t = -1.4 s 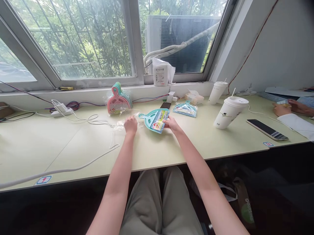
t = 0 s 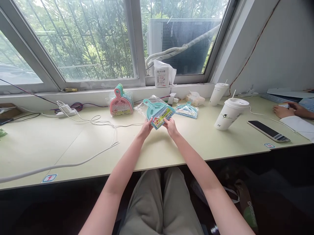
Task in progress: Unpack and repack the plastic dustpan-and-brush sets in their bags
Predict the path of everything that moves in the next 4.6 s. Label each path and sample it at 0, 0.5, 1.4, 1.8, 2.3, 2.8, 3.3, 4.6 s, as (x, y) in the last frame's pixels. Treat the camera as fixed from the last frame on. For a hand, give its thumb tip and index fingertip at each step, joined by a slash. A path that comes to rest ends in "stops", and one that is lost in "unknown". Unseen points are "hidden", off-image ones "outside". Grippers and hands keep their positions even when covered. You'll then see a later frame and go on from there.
teal dustpan-and-brush set: (159, 112) (160, 111) (158, 114) (156, 116) (157, 116) (151, 123) (151, 120) (161, 114)
clear plastic bag: (153, 109) (157, 109) (154, 111) (154, 113) (154, 114) (146, 124) (147, 121) (160, 112)
left hand: (154, 117)/(154, 113) (159, 121)/(152, 115) (154, 122)/(157, 120) (153, 122)/(153, 122) (156, 124)/(160, 121) (152, 126)/(155, 115) (157, 125)/(157, 112) (160, 120)/(157, 116)
right hand: (163, 118)/(164, 117) (165, 117)/(167, 114) (161, 118)/(164, 116) (159, 120)/(162, 117) (160, 120)/(162, 117) (155, 125)/(156, 120) (158, 123)/(159, 119) (169, 116)/(169, 116)

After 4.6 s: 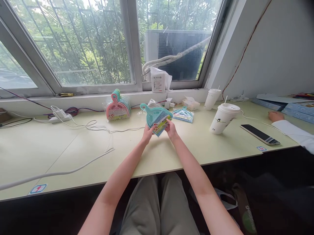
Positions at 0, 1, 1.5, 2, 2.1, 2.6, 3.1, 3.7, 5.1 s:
teal dustpan-and-brush set: (158, 118) (160, 114) (158, 115) (154, 117) (156, 116) (157, 116) (155, 117) (150, 121) (157, 117)
clear plastic bag: (156, 117) (159, 114) (157, 116) (154, 119) (155, 118) (156, 118) (154, 119) (150, 121) (157, 116)
left hand: (157, 125)/(154, 121) (157, 124)/(159, 121) (146, 119)/(153, 117) (139, 118)/(151, 116) (140, 118)/(151, 117) (154, 124)/(152, 119) (151, 126)/(149, 120) (145, 127)/(146, 124) (148, 124)/(142, 116)

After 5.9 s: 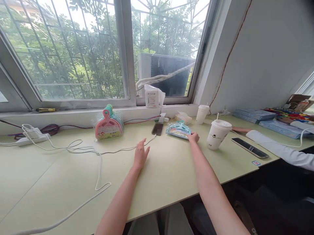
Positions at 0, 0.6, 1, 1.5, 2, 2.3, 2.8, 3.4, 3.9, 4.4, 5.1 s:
pink dustpan: (108, 127) (108, 127) (108, 127) (108, 127) (118, 128) (124, 128) (145, 137) (149, 140) (145, 145) (149, 151) (152, 139)
pink brush with white bristles: (108, 127) (108, 127) (108, 127) (108, 127) (117, 127) (123, 128) (143, 135) (147, 139) (144, 144) (147, 151) (151, 138)
colourful label card: (109, 134) (109, 134) (109, 134) (109, 134) (119, 135) (125, 136) (149, 142) (156, 145) (152, 147) (156, 151) (159, 144)
clear plastic bag: (107, 126) (107, 126) (107, 126) (107, 126) (117, 127) (124, 128) (144, 136) (148, 142) (142, 141) (137, 144) (94, 144)
left hand: (148, 147)/(147, 140) (141, 148)/(138, 138) (128, 147)/(123, 140) (102, 137)/(97, 134) unknown
right hand: (187, 135)/(189, 133) (181, 128)/(187, 125) (162, 144)/(160, 138) (156, 157)/(151, 155) (157, 153)/(152, 156) (158, 153)/(153, 155) (151, 138)/(149, 142) (156, 142)/(159, 139) (154, 145)/(155, 140) (158, 148)/(156, 142) (159, 143)/(159, 139)

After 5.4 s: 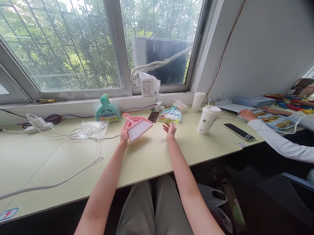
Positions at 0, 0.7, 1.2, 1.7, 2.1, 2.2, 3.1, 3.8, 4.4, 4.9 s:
pink dustpan: (137, 127) (151, 139) (145, 137) (143, 134) (133, 126) (127, 127) (133, 135) (138, 139) (139, 139) (156, 140)
pink brush with white bristles: (136, 127) (147, 134) (145, 133) (143, 132) (151, 129) (155, 127) (163, 135) (163, 134) (165, 134) (154, 139)
colourful label card: (169, 121) (193, 135) stops
left hand: (128, 125)/(129, 124) (142, 129)/(143, 132) (139, 130)/(141, 128) (140, 131)/(140, 123) (128, 127)/(127, 119) (125, 127)/(122, 119) (123, 134)/(123, 132) (126, 131)/(125, 135) (129, 133)/(129, 138) (146, 136)/(145, 139)
right hand: (167, 123)/(164, 122) (151, 128)/(150, 131) (149, 127)/(147, 130) (148, 127)/(145, 128) (149, 121)/(151, 124) (153, 120)/(155, 123) (160, 130)/(162, 128) (159, 131)/(162, 130) (161, 131)/(163, 130) (150, 136)/(151, 135)

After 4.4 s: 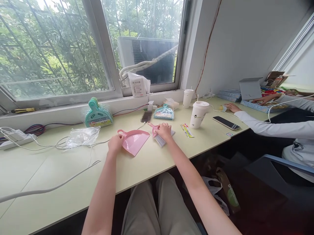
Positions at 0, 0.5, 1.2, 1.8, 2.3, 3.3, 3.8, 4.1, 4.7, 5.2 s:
pink dustpan: (134, 140) (152, 139) (152, 139) (151, 138) (151, 138) (136, 131) (135, 132) (132, 132) stops
pink brush with white bristles: (160, 133) (150, 139) (150, 139) (150, 138) (150, 138) (135, 131) (134, 132) (131, 132) stops
colourful label card: (187, 131) (187, 131) (187, 131) (187, 131) (187, 131) (187, 131) (188, 131) (159, 130) (153, 131) (150, 129)
left hand: (123, 136)/(124, 141) (141, 137)/(141, 141) (136, 139)/(139, 139) (135, 140)/(138, 140) (136, 140)/(139, 141) (130, 132)/(128, 130) (127, 130)/(127, 130) (126, 130)/(125, 130) stops
right hand: (156, 130)/(158, 129) (146, 136)/(146, 135) (145, 139)/(144, 135) (145, 139)/(146, 135) (146, 139)/(146, 136) (168, 125)/(168, 122) (172, 127)/(176, 123) (154, 130)/(152, 129) (152, 134)/(147, 130) (151, 129)/(150, 126)

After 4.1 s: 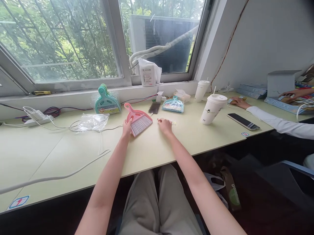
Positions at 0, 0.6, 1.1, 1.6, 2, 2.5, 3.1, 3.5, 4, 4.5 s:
pink dustpan: (139, 121) (137, 122) (138, 122) (143, 119) (142, 118) (143, 118) (145, 118) (147, 119) stops
pink brush with white bristles: (138, 121) (136, 122) (137, 122) (142, 118) (140, 117) (142, 117) (143, 118) (145, 118) stops
colourful label card: (167, 122) (160, 123) (157, 120) (146, 123) (146, 122) (147, 122) (149, 122) (150, 122) stops
clear plastic bag: (93, 122) (93, 122) (93, 122) (93, 122) (93, 122) (93, 122) (93, 122) (93, 123) (121, 120) (131, 126)
left hand: (132, 119)/(132, 119) (131, 120)/(130, 120) (132, 120)/(131, 120) (137, 117)/(136, 118) (141, 122)/(135, 117) (142, 123)/(138, 115) (143, 123)/(141, 116) (116, 123)/(114, 118) (115, 124)/(121, 124) (134, 129)/(138, 126)
right hand: (161, 122)/(159, 121) (159, 125)/(154, 121) (158, 120)/(157, 117) (142, 126)/(144, 117) (145, 122)/(149, 113) (152, 116)/(149, 117) (149, 123)/(150, 121) (150, 122)/(152, 120) stops

